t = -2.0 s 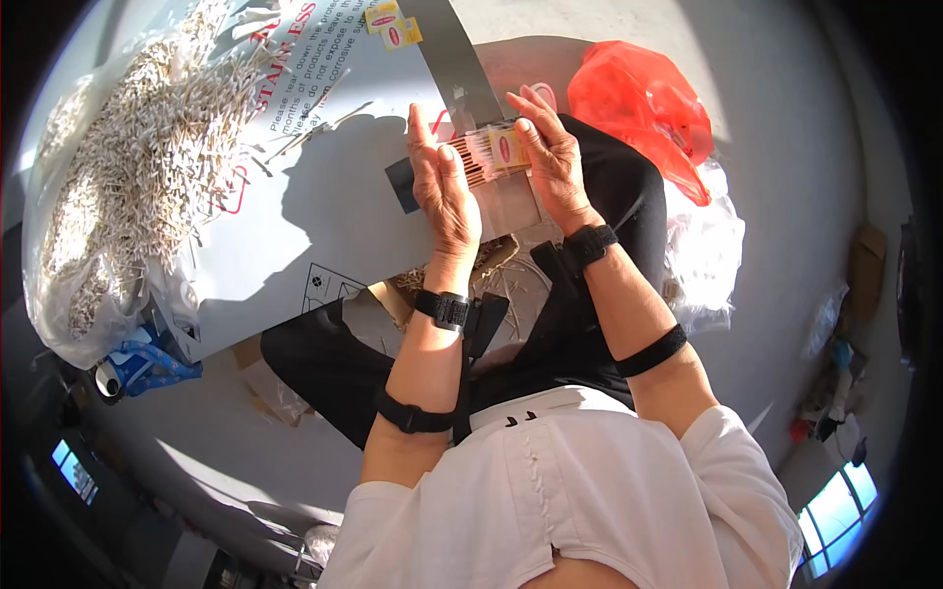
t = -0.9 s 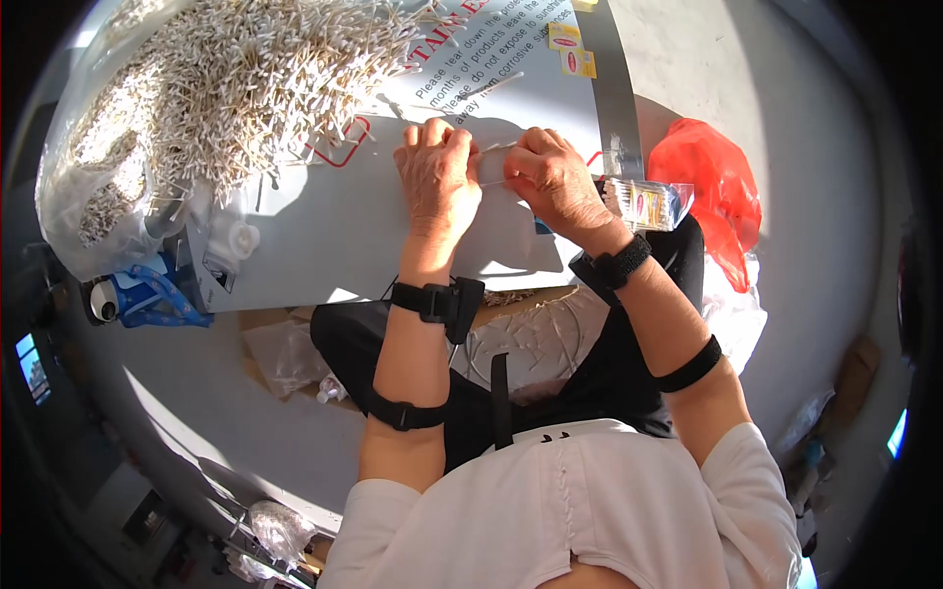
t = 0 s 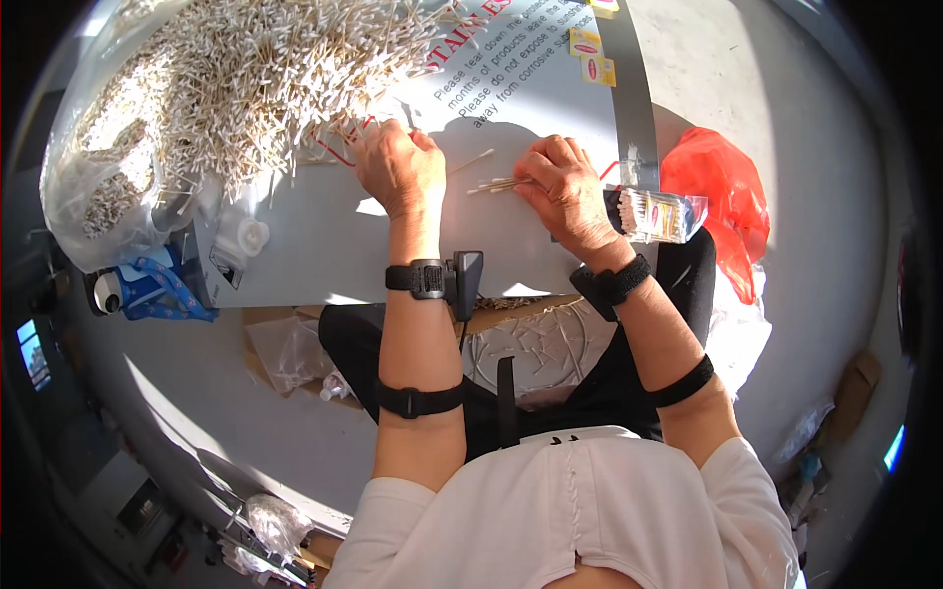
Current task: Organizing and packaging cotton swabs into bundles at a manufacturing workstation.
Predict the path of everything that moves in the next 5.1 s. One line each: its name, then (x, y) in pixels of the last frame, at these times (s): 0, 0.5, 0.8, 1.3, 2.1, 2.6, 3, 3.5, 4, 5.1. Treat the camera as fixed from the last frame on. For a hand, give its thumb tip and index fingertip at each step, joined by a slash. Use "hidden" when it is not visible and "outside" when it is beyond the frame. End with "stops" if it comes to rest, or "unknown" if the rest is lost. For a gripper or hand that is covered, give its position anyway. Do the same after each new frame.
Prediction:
small bunch of wooden cotton swabs: (502, 186) (501, 200) (512, 202) (506, 203) (506, 203) (497, 195) (497, 195) (497, 195) (497, 195) (525, 203)
left hand: (426, 135)/(409, 139) (433, 98)/(434, 87) (478, 145)/(473, 134) (431, 135)/(427, 126) (416, 130)/(417, 119) (448, 139)/(440, 139) (455, 139)/(444, 139) (451, 132)/(444, 128) (458, 241)/(454, 238) (526, 217)/(515, 157)
right hand: (526, 192)/(527, 174) (525, 204)/(527, 192) (528, 208)/(530, 198) (528, 209)/(531, 200) (529, 212)/(533, 199) (497, 158)/(502, 148) (489, 157)/(495, 147) (503, 142)/(497, 132) (509, 147)/(509, 137) (570, 183)/(567, 172)

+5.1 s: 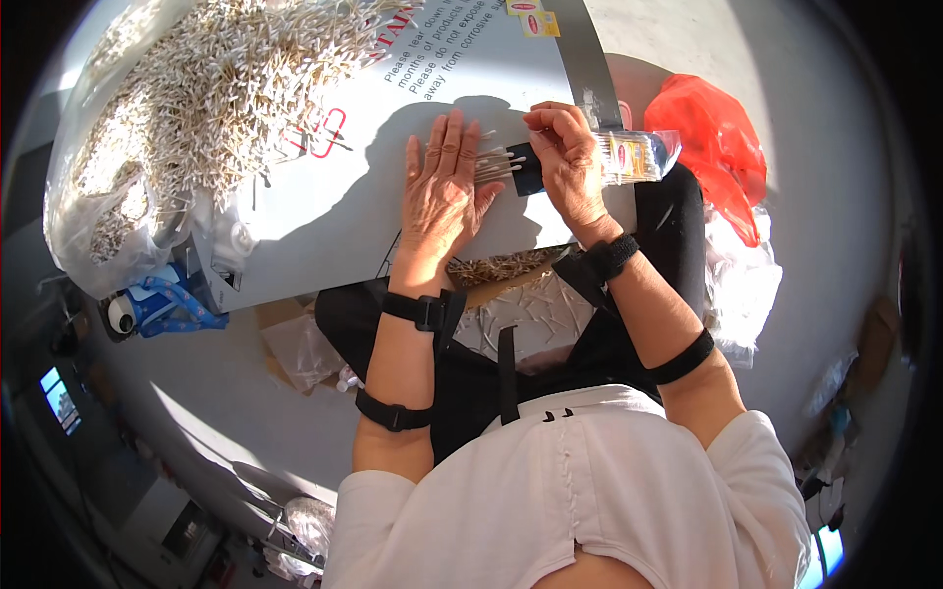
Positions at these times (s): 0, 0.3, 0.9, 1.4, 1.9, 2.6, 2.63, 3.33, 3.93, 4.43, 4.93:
single wooden cotton swab: (337, 141) (337, 141) (337, 141) (337, 141) (337, 141) (334, 133) (338, 135) (461, 133) hidden hidden hidden
left hand: (495, 180)/(472, 123) (448, 167)/(408, 129) (452, 174)/(451, 158) (465, 198)/(465, 193) (477, 168)/(459, 125) (346, 135)/(336, 149) (349, 140)/(340, 152) (430, 138)/(429, 132) (476, 149)/(484, 125) (472, 150)/(458, 116) (499, 193)/(490, 137)
right hand: (529, 139)/(524, 128) (529, 155)/(526, 125) (513, 161)/(507, 148) (539, 136)/(540, 131) (521, 154)/(513, 129) (536, 148)/(537, 127) (537, 148)/(538, 127) (540, 146)/(541, 129) (521, 128)/(509, 100) (522, 142)/(516, 113) (526, 138)/(511, 113)

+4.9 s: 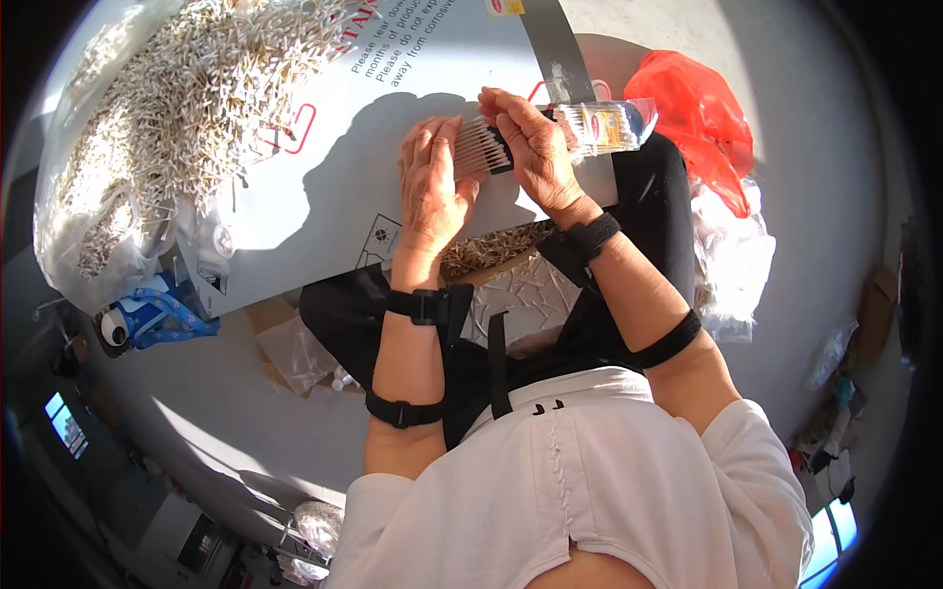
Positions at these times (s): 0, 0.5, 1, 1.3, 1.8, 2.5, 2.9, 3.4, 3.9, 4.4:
left hand: (476, 176)/(461, 119) (438, 135)/(408, 101) (480, 175)/(412, 117) (505, 185)/(446, 125) (508, 182)/(444, 123) unknown
right hand: (498, 117)/(482, 94) (494, 118)/(484, 90) (525, 118)/(512, 94) (526, 135)/(519, 125) (512, 163)/(508, 156) (509, 159)/(508, 151) (511, 160)/(509, 150) (509, 162)/(506, 153) (506, 157)/(502, 143) (503, 147)/(498, 132)

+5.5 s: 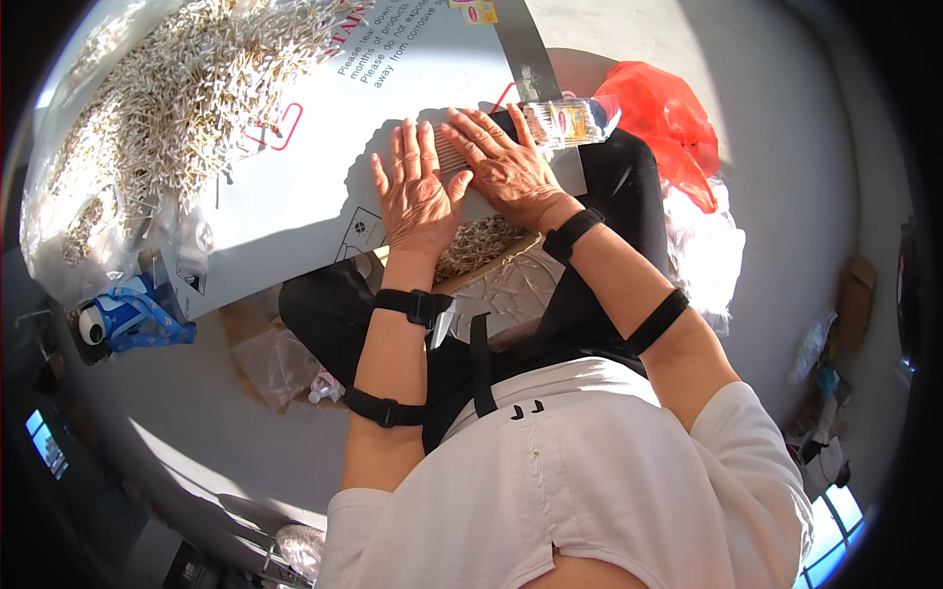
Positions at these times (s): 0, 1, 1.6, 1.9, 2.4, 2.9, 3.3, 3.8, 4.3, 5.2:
clear plastic packet of cotton swabs with yellow label: (569, 122) hidden (546, 122) stops
small bunch of wooden cotton swabs: (451, 149) (499, 130) (508, 135) (507, 132) (507, 130) (501, 128) (500, 127) (508, 130) (501, 132) (497, 131)
left hand: (467, 170)/(423, 124) (514, 160)/(472, 109) (524, 159)/(495, 107) (509, 156)/(493, 106) (508, 158)/(491, 107) (515, 160)/(514, 155) (510, 158)/(511, 152) (515, 126)/(490, 91) (500, 166)/(496, 128) (491, 155)/(496, 152)

